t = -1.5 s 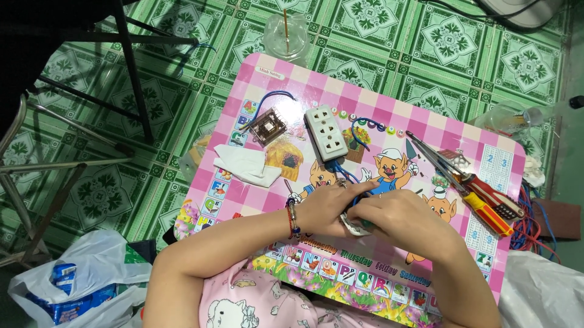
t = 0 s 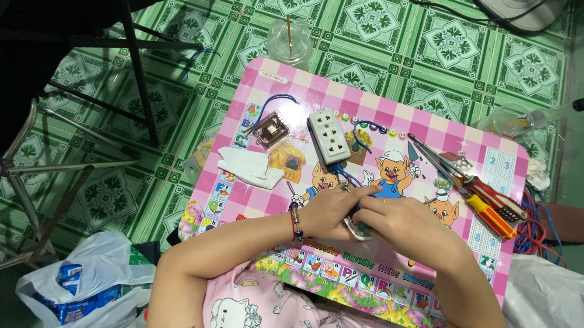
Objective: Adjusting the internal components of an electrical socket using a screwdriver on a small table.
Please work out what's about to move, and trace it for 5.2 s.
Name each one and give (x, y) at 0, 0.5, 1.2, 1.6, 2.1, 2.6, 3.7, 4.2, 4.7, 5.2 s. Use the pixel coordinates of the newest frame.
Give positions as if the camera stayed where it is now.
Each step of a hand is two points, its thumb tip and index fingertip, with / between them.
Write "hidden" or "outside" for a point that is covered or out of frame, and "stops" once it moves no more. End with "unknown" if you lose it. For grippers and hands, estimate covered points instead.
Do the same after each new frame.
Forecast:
green-handled screwdriver: (363, 226) (362, 224) (411, 224) (396, 226) (393, 227) (392, 232) (379, 223) (382, 227) (406, 230) (430, 233)
white socket plate with dark terminals: (357, 228) (357, 228) (364, 216) (362, 217) (361, 217) (363, 217) (360, 216) (359, 216) (361, 216) (366, 216)
right hand: (369, 226)/(357, 216) (370, 231)/(361, 219) (399, 230)/(403, 219) (388, 232)/(388, 223) (392, 240)/(389, 225) (396, 251)/(388, 234) (384, 223)/(380, 205) (379, 218)/(379, 209) (380, 228)/(377, 212) (412, 223)/(408, 211)

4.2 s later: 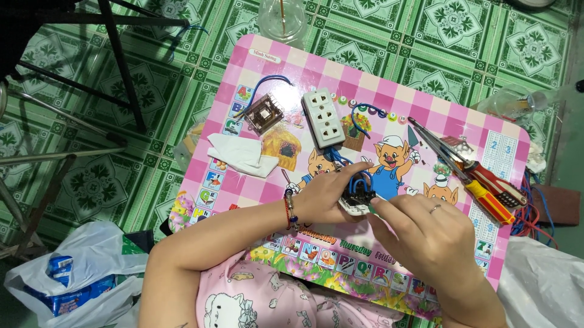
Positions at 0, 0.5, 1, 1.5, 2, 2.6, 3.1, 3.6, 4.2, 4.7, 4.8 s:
green-handled screwdriver: (381, 217) (406, 220) (432, 223) hidden hidden (439, 155) (434, 154) (393, 184) (401, 180) (414, 141) (408, 176)
white socket plate with dark terminals: (357, 203) (359, 203) (364, 203) (354, 216) (354, 216) (363, 204) (363, 209) (361, 205) (361, 206) (360, 210) (361, 211)
short blue jumper wire: (361, 174) (362, 174) (362, 174) (364, 191) (362, 185) (360, 179) (362, 189) (361, 181) (369, 165) (378, 130) (378, 130)
short blue jumper wire: (360, 181) (360, 181) (360, 182) hidden hidden (357, 186) (358, 194) (359, 187) (360, 186) (360, 192) (361, 192)
left hand: (364, 217)/(369, 163) (365, 216)/(370, 163) (365, 216)/(370, 165) (365, 228)/(379, 173) (363, 229)/(379, 173) (363, 218)/(373, 167) (360, 223)/(374, 175) (358, 221)/(366, 161) (349, 208)/(365, 155) (347, 208)/(369, 161) (349, 207)/(370, 163)
right hand: (378, 207)/(379, 199) (379, 217)/(378, 202) (413, 212)/(410, 200) (366, 211)/(364, 215) (364, 207)/(360, 207) (434, 161)/(435, 158) (414, 158)/(412, 150) (379, 185)/(377, 187) (387, 170)/(384, 170) (393, 141)/(397, 137) (381, 173)/(378, 175)

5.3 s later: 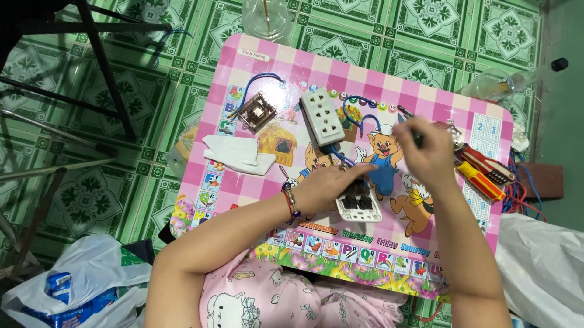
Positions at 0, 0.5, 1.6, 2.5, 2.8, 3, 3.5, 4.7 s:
green-handled screwdriver: (417, 138) (436, 159) (387, 169) (385, 199) (386, 198) (386, 197) (386, 196) (392, 182)
white socket plate with dark terminals: (359, 202) (358, 204) (333, 181) (318, 177) (318, 176) (319, 176) (319, 175) (326, 169)
white three-outlet socket box: (321, 118) (321, 118) (334, 99) (326, 101) stops
short blue jumper wire: (359, 149) (359, 118) stops
left hand: (343, 195)/(370, 164) (349, 192)/(374, 164) (335, 187)/(338, 171) (318, 183)/(327, 163) (317, 182)/(326, 163) (317, 181)/(327, 162) (319, 181)/(328, 162) (322, 180)/(330, 160)
right hand: (392, 130)/(390, 138) (437, 144)/(425, 132) (404, 169)/(394, 166) (384, 202)/(383, 200) (386, 199)/(384, 198) (386, 198)/(385, 197) (386, 197)/(384, 196) (393, 185)/(404, 179)

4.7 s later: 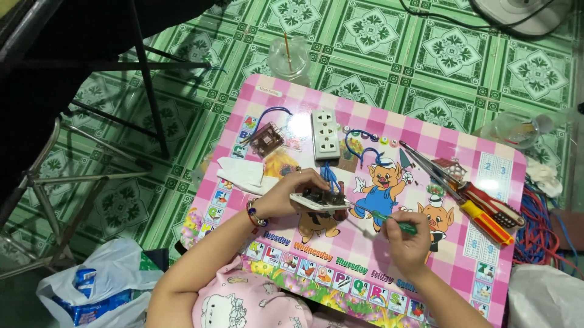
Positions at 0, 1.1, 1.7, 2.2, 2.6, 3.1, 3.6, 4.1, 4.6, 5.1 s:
green-handled screwdriver: (388, 220) (401, 212) (406, 210) (399, 237) (395, 242) (394, 242) (398, 243) (398, 256) (393, 258) (390, 267)
white socket plate with dark terminals: (320, 200) (311, 182) (325, 190) (344, 214) (345, 215) (346, 215) (349, 219) (355, 227) (356, 228) (359, 230)
white three-outlet socket box: (325, 135) (327, 118) (330, 121) (342, 141) (352, 140) stops
left hand: (315, 210)/(324, 192) (302, 193)/(314, 168) (320, 197)/(327, 171) (340, 223)/(349, 202) (337, 225)/(347, 204) (337, 226)/(347, 205) (344, 231)/(350, 211) (345, 239)/(354, 218) (344, 240)/(354, 219) (342, 235)/(356, 225)
right hand: (389, 223)/(399, 219) (401, 206)/(403, 207) (415, 206)/(413, 206) (401, 241)/(404, 236) (396, 250)/(399, 245) (393, 247)/(399, 242) (393, 248)/(403, 241) (391, 260)/(407, 261) (390, 263)/(403, 264) (388, 277)/(398, 273)

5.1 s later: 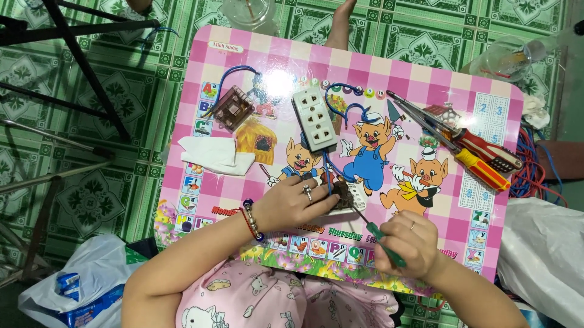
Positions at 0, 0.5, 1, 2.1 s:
green-handled screwdriver: (377, 233) (375, 235) (381, 220) (379, 224)
right hand: (375, 242)/(385, 240) (369, 240)/(379, 232) (377, 227)/(394, 223) (381, 228)/(390, 230)

